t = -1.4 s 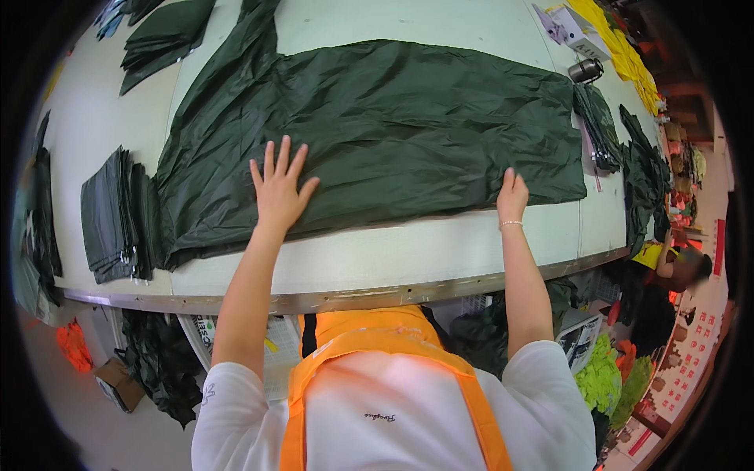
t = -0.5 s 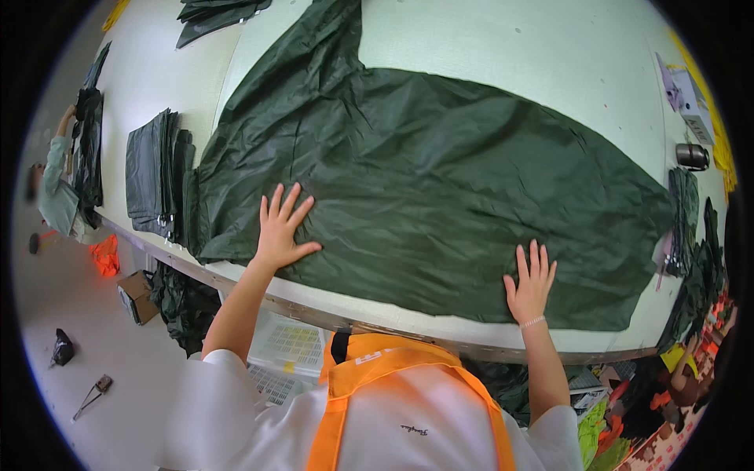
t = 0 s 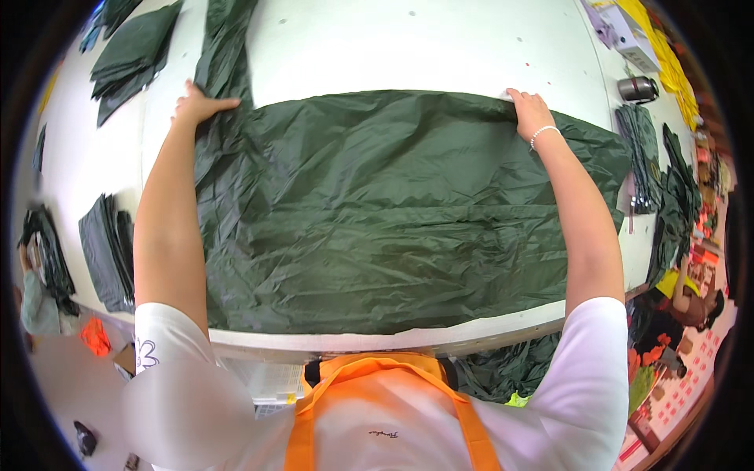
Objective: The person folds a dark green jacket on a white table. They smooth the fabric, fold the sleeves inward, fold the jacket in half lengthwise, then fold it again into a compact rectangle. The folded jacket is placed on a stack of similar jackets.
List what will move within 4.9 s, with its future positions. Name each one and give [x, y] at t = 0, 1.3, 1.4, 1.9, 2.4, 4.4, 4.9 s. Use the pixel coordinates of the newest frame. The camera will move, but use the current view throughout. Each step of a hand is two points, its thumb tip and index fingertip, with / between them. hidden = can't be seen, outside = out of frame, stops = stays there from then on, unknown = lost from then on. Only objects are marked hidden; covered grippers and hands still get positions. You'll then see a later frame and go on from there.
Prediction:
dark green jacket: [389, 212] [386, 247] [397, 265] [370, 273] [365, 283] [317, 288] [302, 333]
left hand: [230, 102]/[189, 86] [221, 317]/[203, 303] [223, 316]/[206, 299] [225, 319]/[211, 303] [225, 319]/[211, 304] [285, 327]/[253, 311] [205, 285]/[166, 272]
right hand: [526, 116]/[510, 93] [428, 245]/[435, 229] [346, 234]/[366, 218] [398, 200]/[397, 194] [365, 263]/[383, 236] [243, 135]/[259, 112] [593, 418]/[595, 406]

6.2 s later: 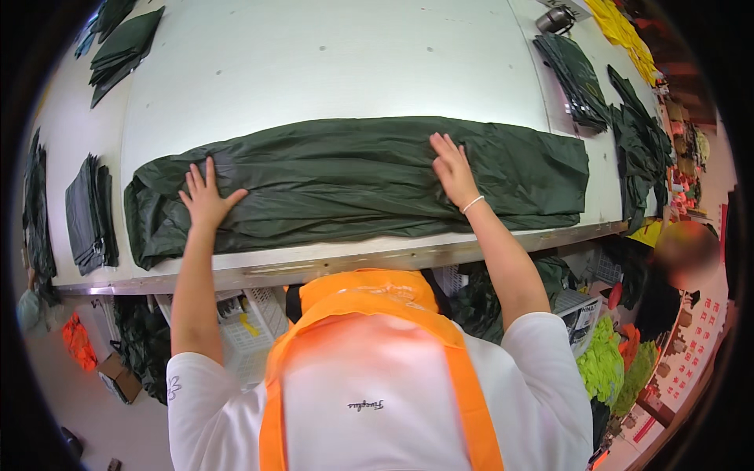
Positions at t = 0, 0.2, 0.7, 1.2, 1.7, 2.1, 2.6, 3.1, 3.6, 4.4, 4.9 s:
dark green jacket: [353, 183] [374, 180] [389, 172] [318, 175] [206, 189] [230, 187] [231, 195] [218, 197] [189, 201] [174, 215] [163, 212]
left hand: [243, 194]/[208, 158] [304, 174]/[295, 135] unknown
right hand: [436, 162]/[439, 140] [521, 181]/[540, 184] [533, 210]/[537, 221] [580, 188]/[574, 173] [103, 218]/[111, 205] [288, 104]/[293, 103] [313, 131]/[311, 106] [289, 181]/[278, 155] [167, 204]/[173, 190] [126, 213]/[115, 219] [154, 184]/[139, 146]

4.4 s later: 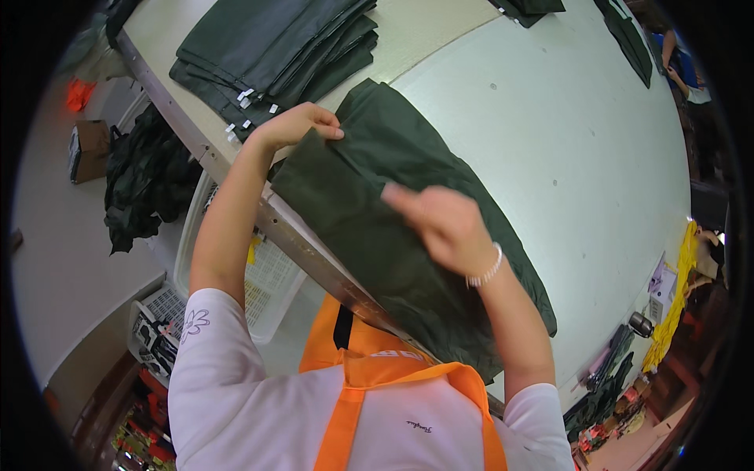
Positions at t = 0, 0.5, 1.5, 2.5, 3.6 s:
dark green jacket: [406, 230] [402, 215] [425, 223] [462, 269] [463, 271]
left hand: [337, 132]/[331, 137] [323, 179]/[310, 167] [353, 212]/[338, 178] [328, 242]/[368, 247] [400, 240]/[408, 197]
right hand: [416, 215]/[394, 198] [417, 166]/[454, 112] [439, 137]/[421, 89] [487, 176]/[493, 167] [410, 178]/[425, 145]

